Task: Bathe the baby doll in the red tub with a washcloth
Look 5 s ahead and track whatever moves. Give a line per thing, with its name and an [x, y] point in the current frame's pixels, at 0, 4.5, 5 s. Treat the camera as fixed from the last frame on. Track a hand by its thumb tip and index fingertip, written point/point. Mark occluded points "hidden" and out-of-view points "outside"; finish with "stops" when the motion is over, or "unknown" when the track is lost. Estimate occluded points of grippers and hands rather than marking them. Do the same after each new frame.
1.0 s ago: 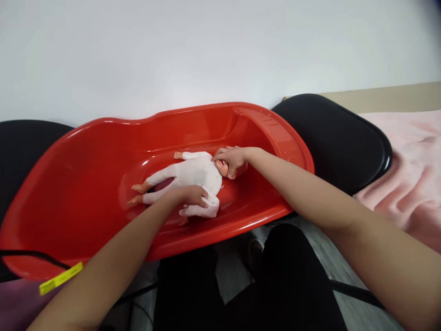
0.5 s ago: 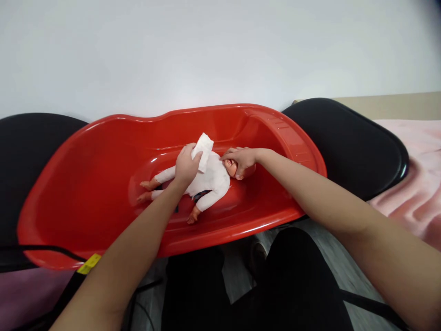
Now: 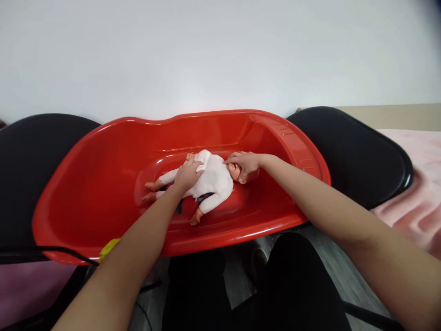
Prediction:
white washcloth: [201, 161] [175, 159] [189, 163]
left hand: [202, 170]/[203, 164] [161, 144]/[164, 148] unknown

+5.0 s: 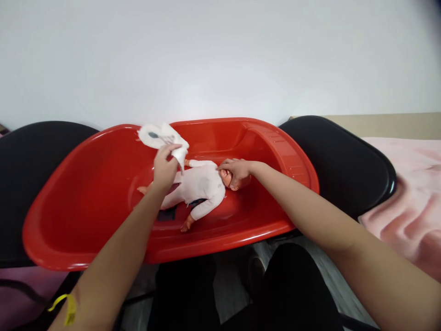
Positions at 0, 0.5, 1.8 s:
white washcloth: [183, 169] [194, 173] [191, 171]
right hand: [231, 190]/[215, 170] [232, 189]/[215, 171] [221, 184]/[216, 170]

